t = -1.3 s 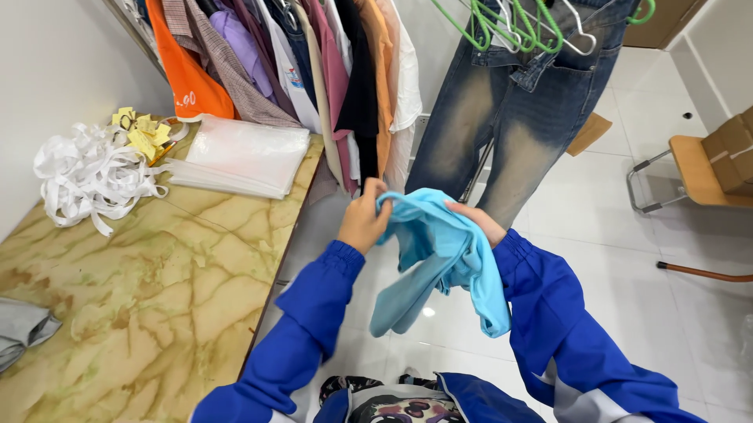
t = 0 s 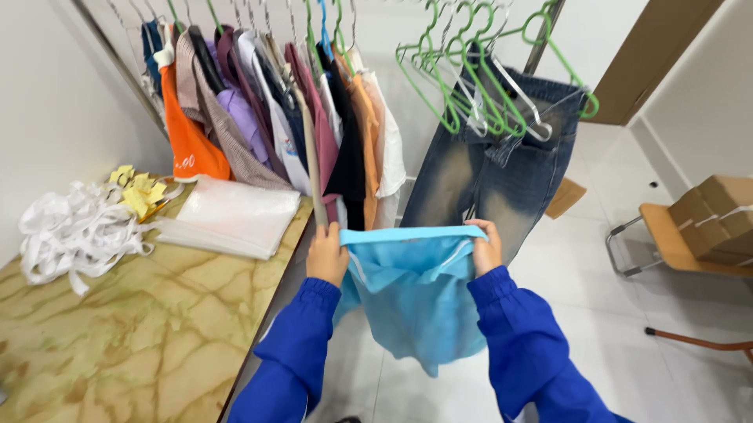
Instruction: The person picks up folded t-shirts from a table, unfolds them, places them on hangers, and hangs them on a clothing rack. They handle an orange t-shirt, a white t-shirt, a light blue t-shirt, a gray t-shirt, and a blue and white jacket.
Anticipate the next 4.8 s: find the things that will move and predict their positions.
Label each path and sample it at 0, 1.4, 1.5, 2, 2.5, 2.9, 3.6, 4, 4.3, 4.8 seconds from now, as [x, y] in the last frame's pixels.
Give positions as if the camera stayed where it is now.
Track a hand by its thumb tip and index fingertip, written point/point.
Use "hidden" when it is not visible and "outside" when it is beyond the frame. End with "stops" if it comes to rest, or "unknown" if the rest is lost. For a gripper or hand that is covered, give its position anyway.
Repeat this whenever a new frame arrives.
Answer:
light blue polo shirt: [412, 288] [377, 189] [378, 200] [378, 285] [387, 334] [416, 334] [422, 322] [405, 329] [394, 319] [443, 315]
green plastic hanger: [428, 73] [429, 75] [426, 92] [440, 194] [416, 283] [427, 288] [443, 276] [438, 267] [428, 257] [453, 239]
left hand: [339, 248]/[338, 232] [360, 130]/[375, 119] [361, 143]/[376, 132] [372, 233]/[380, 223] [364, 245]/[373, 230] [359, 270]/[359, 255] [414, 279]/[393, 282] [400, 277]/[394, 272] [383, 262]/[380, 262] [402, 246]/[398, 219]
right hand: [477, 239]/[469, 221] [451, 123]/[451, 118] [454, 136]/[453, 136] [462, 219]/[447, 224] [437, 302]/[436, 303] [433, 291]/[452, 302] [473, 294]/[486, 264] [490, 282]/[496, 274] [482, 283]/[497, 245] [496, 270]/[500, 275]

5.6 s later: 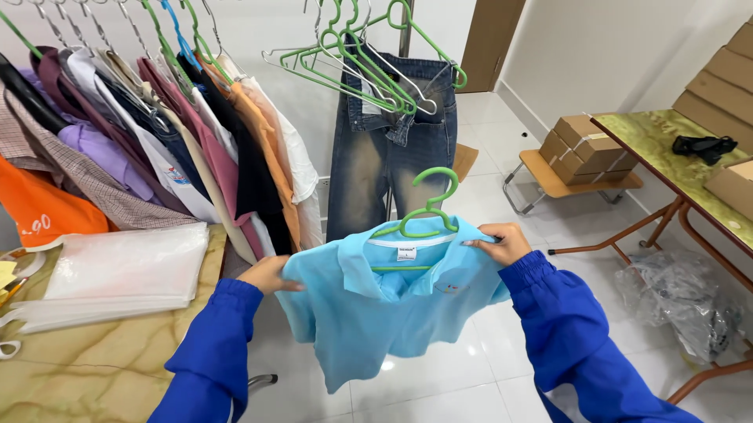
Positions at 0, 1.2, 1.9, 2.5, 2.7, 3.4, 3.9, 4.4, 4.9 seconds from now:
light blue polo shirt: [391, 300] [376, 300] [354, 185] [309, 128] [315, 137] [185, 255] stops
green plastic hanger: [418, 230] [367, 213] [323, 112] [278, 59] [278, 69] [240, 44] [240, 44] hidden hidden
left hand: [307, 288]/[302, 273] [333, 234]/[316, 215] [280, 143]/[284, 141] [237, 113]/[244, 113] [230, 114]/[237, 114] [207, 178]/[217, 178] [99, 351]/[113, 347] outside outside
right hand: [463, 240]/[471, 244] [419, 241]/[427, 253] [371, 145]/[374, 156] [316, 98]/[319, 108] [313, 110]/[315, 117] [327, 137]/[323, 141] [286, 251]/[286, 246] [38, 386]/[42, 376] outside

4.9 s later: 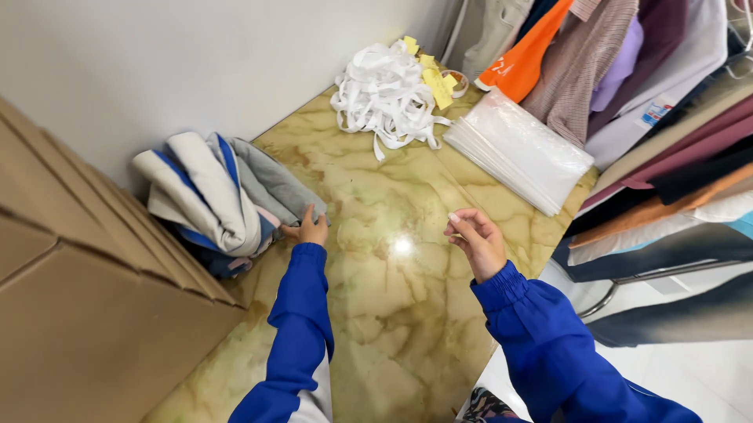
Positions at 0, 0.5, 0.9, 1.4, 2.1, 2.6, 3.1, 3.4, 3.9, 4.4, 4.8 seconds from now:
gray t-shirt: [277, 186] [283, 189] [336, 211] [392, 250] [591, 283] [674, 310] [748, 334] [730, 310] [710, 308] [726, 346] outside
left hand: [322, 214]/[310, 204] [322, 239]/[306, 217] [416, 265]/[416, 261] [433, 275]/[416, 275] [585, 279]/[563, 276] [677, 315]/[621, 292] [693, 304]/[677, 304] [710, 329]/[675, 309] [642, 292]/[625, 289] [730, 306]/[680, 298] [683, 307]/[658, 303]
right hand: [453, 219]/[453, 216] [486, 238]/[485, 237] [453, 263]/[455, 261] [483, 291]/[491, 279] [602, 315]/[604, 296] [642, 336]/[661, 325] [694, 349]/[714, 339] [662, 342]/[681, 328] [662, 342]/[681, 328] [664, 328]/[683, 325] [681, 348]/[689, 338]

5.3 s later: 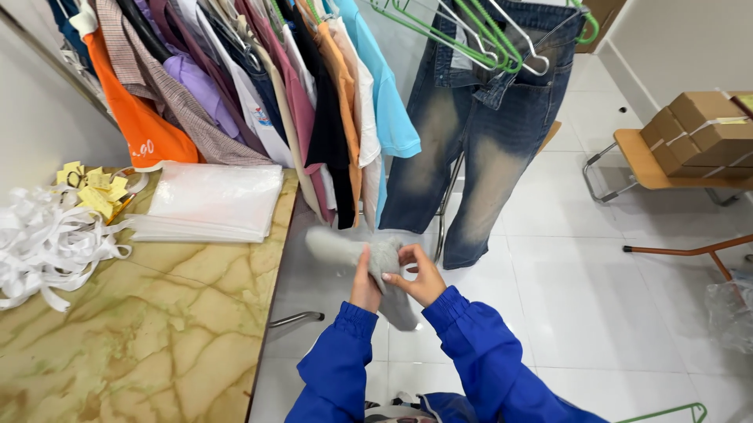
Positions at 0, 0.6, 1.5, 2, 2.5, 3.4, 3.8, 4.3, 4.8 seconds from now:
gray t-shirt: [376, 261] [413, 287] [386, 324] [383, 301] [403, 307] [363, 294] [387, 266] [398, 273] [382, 268]
left hand: [368, 233]/[390, 240] [383, 258]/[404, 276] [381, 248]/[382, 277] [382, 299]/[360, 267] [363, 256]/[365, 244] [363, 259]/[362, 266] [361, 246]/[361, 258] [359, 247]/[366, 239] [387, 287]/[360, 258]
right hand: [382, 276]/[399, 257] [394, 281]/[390, 283] [388, 299]/[388, 260] [384, 281]/[379, 277] [391, 288]/[388, 253] [386, 242]/[377, 251] [398, 228]/[408, 225] [426, 218]/[440, 224] [430, 225]/[438, 235]

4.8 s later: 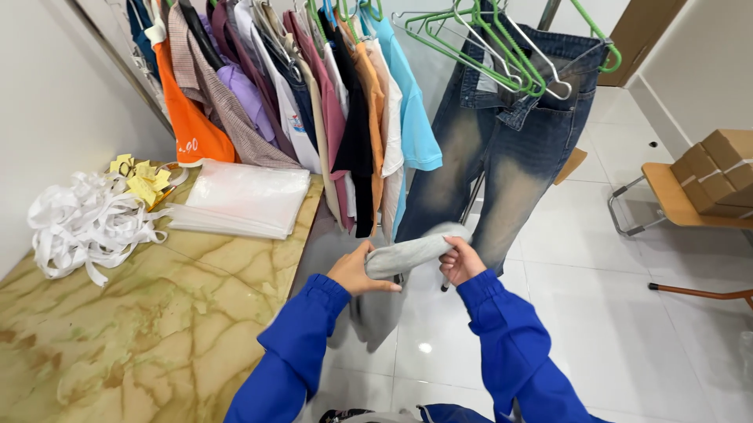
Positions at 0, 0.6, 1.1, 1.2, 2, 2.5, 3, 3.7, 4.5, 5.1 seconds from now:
gray t-shirt: [394, 273] [394, 285] [383, 285] [387, 289] [394, 298] [422, 293] [432, 313] [439, 298] [392, 299] [387, 248]
left hand: [398, 289]/[375, 261] [376, 248]/[369, 247] [393, 254]/[388, 246] [387, 243]/[388, 248] [386, 265]/[373, 266] [422, 267]/[424, 251] [426, 269]/[422, 256] [386, 263]/[385, 265] [343, 258]/[350, 247] [338, 168]/[330, 169]
right hand: [445, 236]/[451, 247] [441, 224]/[436, 231] [417, 245]/[425, 211] [416, 254]/[428, 222] [421, 259]/[417, 231] [423, 270]/[423, 248] [427, 267]/[434, 252] [484, 245]/[499, 241] [477, 252]/[481, 244] [480, 188]/[495, 189]

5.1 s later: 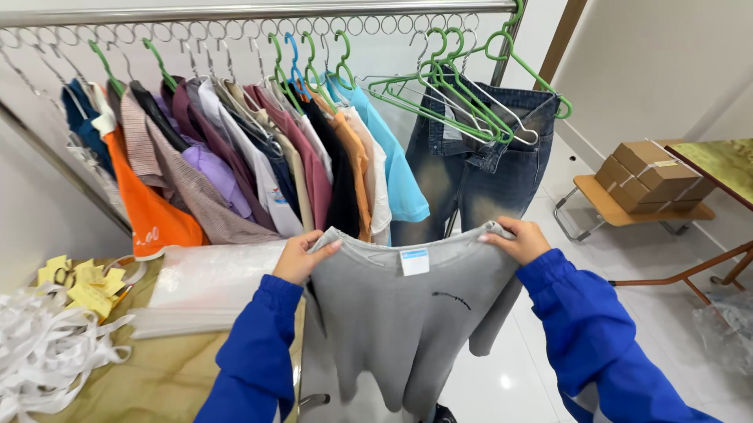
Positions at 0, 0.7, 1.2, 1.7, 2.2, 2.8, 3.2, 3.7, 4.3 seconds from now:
gray t-shirt: [406, 317] [432, 227] [409, 209] [402, 239] [412, 307] outside outside outside outside
silver wire hanger: [426, 100] [428, 96] [425, 91] [423, 86] [444, 206] [477, 342] [568, 414] [513, 412] [551, 422]
left hand: [341, 243]/[333, 245] [388, 150]/[381, 153] [361, 144]/[354, 150] [343, 154]/[338, 160] [354, 249]/[350, 251] [409, 344]/[398, 338] [433, 395]/[422, 393] [430, 371]/[426, 370] [406, 401]/[401, 400]
right hand: [479, 237]/[492, 235] [474, 143]/[477, 127] [455, 121]/[454, 131] [451, 123]/[453, 135] [477, 262]/[485, 282] [491, 313]/[474, 331] [532, 363]/[552, 400] [520, 384]/[522, 406] [561, 360]/[560, 358]

